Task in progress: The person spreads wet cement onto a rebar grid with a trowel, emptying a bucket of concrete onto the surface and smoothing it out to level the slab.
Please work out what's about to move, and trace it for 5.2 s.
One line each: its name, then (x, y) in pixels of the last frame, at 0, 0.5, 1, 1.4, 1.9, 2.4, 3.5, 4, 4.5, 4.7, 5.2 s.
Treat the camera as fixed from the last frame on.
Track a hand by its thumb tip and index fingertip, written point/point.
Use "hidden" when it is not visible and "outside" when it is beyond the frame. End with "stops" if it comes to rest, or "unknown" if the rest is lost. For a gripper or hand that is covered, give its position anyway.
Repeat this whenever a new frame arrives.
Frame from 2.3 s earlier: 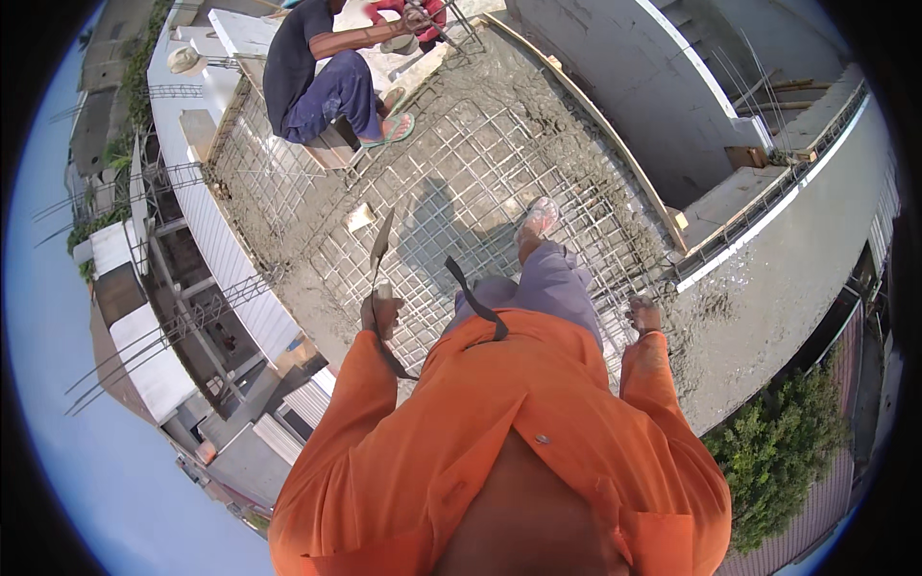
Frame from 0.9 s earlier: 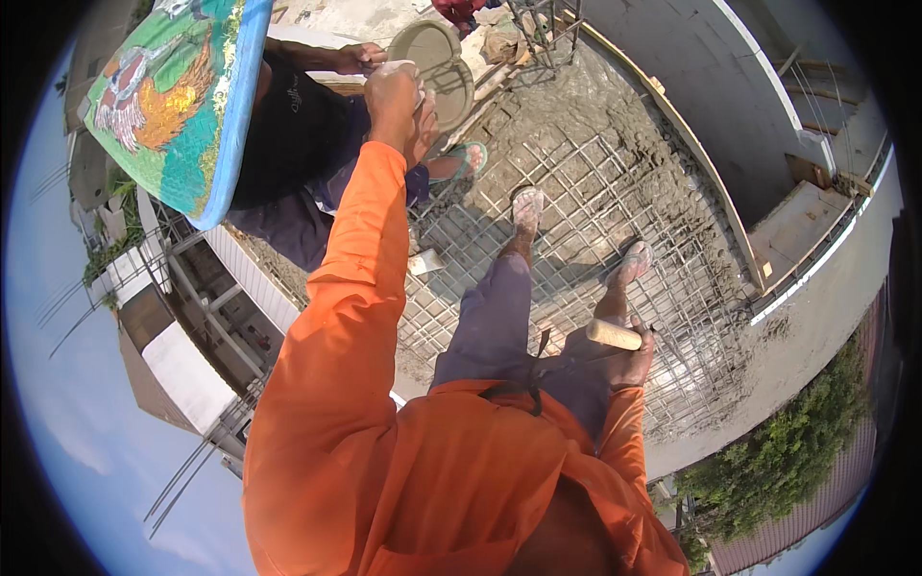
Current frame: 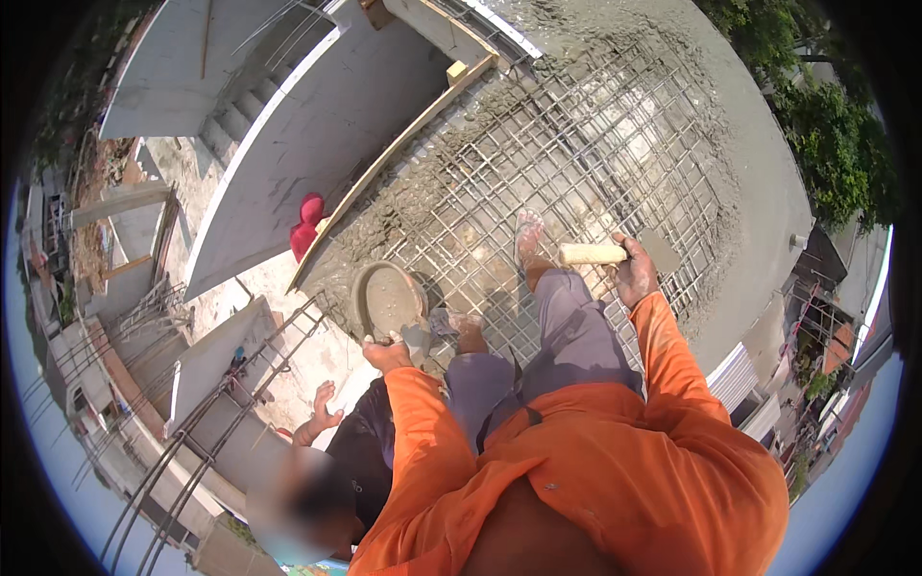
wooden-handled trowel: (622, 253) (717, 226) (743, 203) (723, 116) (646, 75) (633, 63) (697, 26) (701, 29) (654, 1) outside outside
cement-stained bucket with wire handle: (389, 301) (487, 177) (569, 92) (606, 87) (606, 91) (622, 95) (669, 90) (681, 99) (657, 59) (641, 48) (666, 17)
left hand: (366, 336)/(372, 335) (461, 181)/(470, 185) (582, 70)/(584, 78) (631, 69)/(633, 79) (654, 92)/(646, 102) (657, 86)/(649, 90) (715, 29)/(714, 25) (700, 39)/(691, 35) (658, 15)/(653, 17) (634, 7)/(628, 8) (640, 15)/(630, 12)
right hand: (632, 237)/(616, 234) (720, 214)/(713, 203) (744, 189)/(736, 185) (720, 105)/(711, 107) (647, 76)/(638, 83) (680, 113)/(675, 111) (684, 111)/(672, 113) (703, 120)/(692, 126) (708, 74)/(700, 84) (695, 57)/(697, 68) (747, 40)/(753, 44)

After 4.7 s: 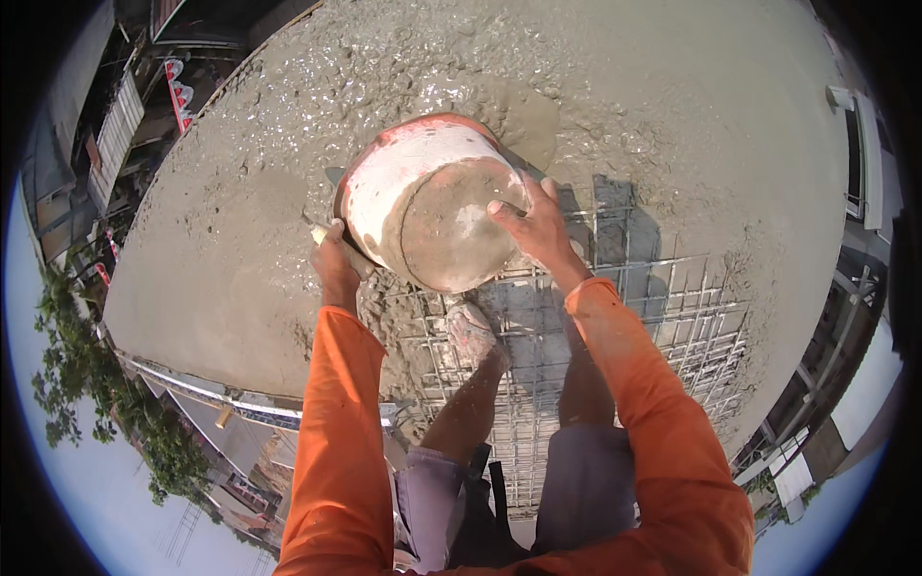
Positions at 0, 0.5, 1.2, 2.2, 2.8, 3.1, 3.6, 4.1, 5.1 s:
wooden-handled trowel: (303, 216) (310, 258) (328, 330) outside outside outside outside outside outside
cement-stained bucket with wire handle: (435, 204) (365, 199) (450, 283) (498, 536) outside outside outside (489, 572) outside
left hand: (341, 223)/(344, 219) (358, 294)/(350, 289) (395, 344)/(390, 343) outside outside outside outside outside outside
right hand: (490, 212)/(520, 172) (474, 439)/(529, 301) (578, 349)/(579, 284) (721, 474)/(720, 459) outside outside outside outside outside

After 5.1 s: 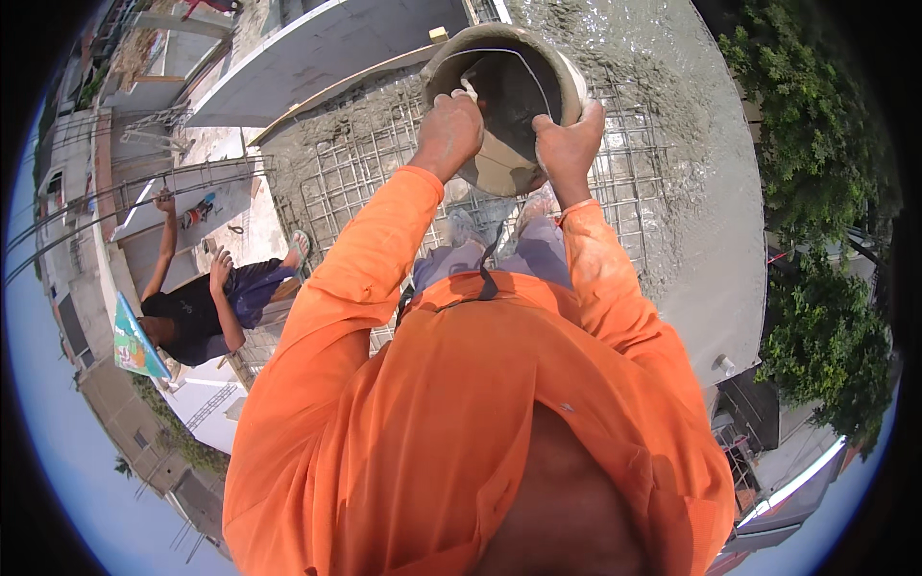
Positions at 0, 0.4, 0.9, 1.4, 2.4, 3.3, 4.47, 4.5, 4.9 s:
wooden-handled trowel: (473, 95) (510, 127) (551, 166) (483, 68) (366, 207) (359, 155) (577, 83) (584, 84) (656, 95)
cement-stained bucket with wire handle: (504, 108) (511, 104) (554, 140) (530, 73) (376, 23) (305, 73) hidden hidden hidden
left hand: (469, 118)/(455, 99) (514, 178)/(512, 170) (550, 174)/(553, 176) (457, 104)/(469, 99) (382, 232)/(380, 239) (371, 178)/(363, 187) (562, 108)/(548, 104) (571, 109)/(555, 106) (646, 101)/(627, 89)
right hand: (544, 118)/(573, 108) (523, 133)/(534, 114) (607, 127)/(619, 112) (566, 63)/(583, 55) outside (599, 177)/(616, 175) (654, 284)/(651, 285) (658, 284)/(654, 285) (720, 239)/(715, 239)

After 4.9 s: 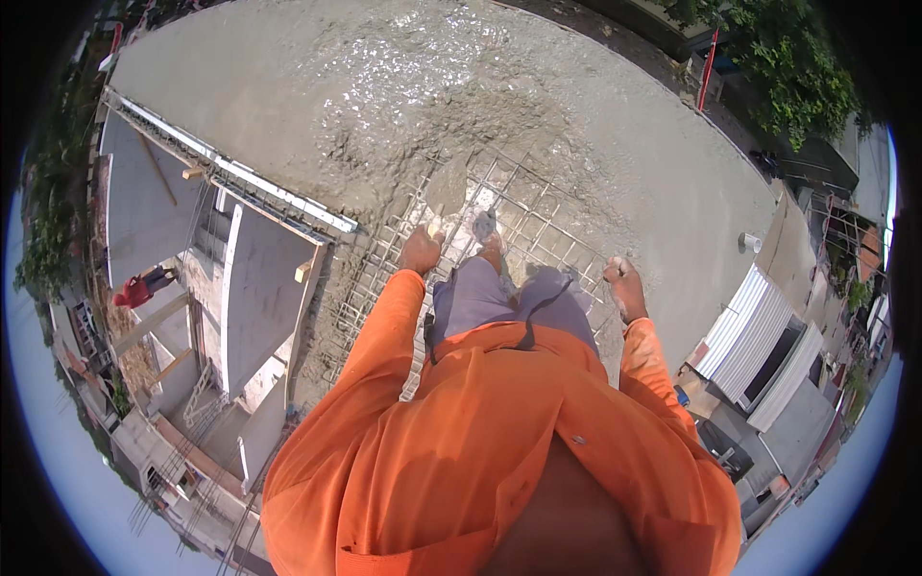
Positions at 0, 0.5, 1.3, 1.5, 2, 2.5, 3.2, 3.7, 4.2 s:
wooden-handled trowel: (444, 202) (459, 173) (473, 101) (426, 120) (381, 122) (340, 185) (320, 162) (318, 168) (356, 87)
left hand: (438, 231)/(421, 228) (462, 199)/(444, 198) (466, 120)/(462, 119) (432, 134)/(425, 139) (388, 137)/(385, 143) (351, 198)/(351, 207) (334, 176)/(328, 174) (328, 166)/(327, 169) (359, 97)/(354, 97)
right hand: (608, 267)/(609, 261) (565, 197)/(564, 190) (499, 207)/(496, 196) (499, 208)/(496, 196) (491, 203)/(489, 195) (502, 202)/(498, 197) (388, 207)/(386, 202) (380, 197)/(379, 191) (376, 193)/(374, 187)

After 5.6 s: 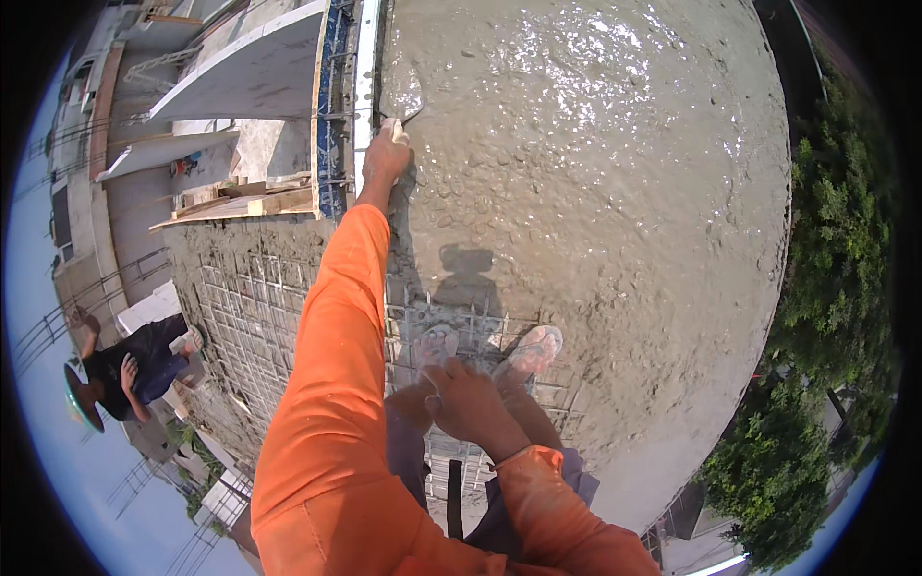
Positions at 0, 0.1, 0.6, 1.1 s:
wooden-handled trowel: (401, 107) (417, 116) (562, 203) (398, 241)
left hand: (401, 135)/(392, 123) (417, 141)/(408, 129) (533, 251)/(538, 224) (390, 286)/(381, 262)
right hand: (434, 400)/(435, 373) (429, 403)/(430, 376) (423, 411)/(428, 378) (469, 425)/(475, 402)

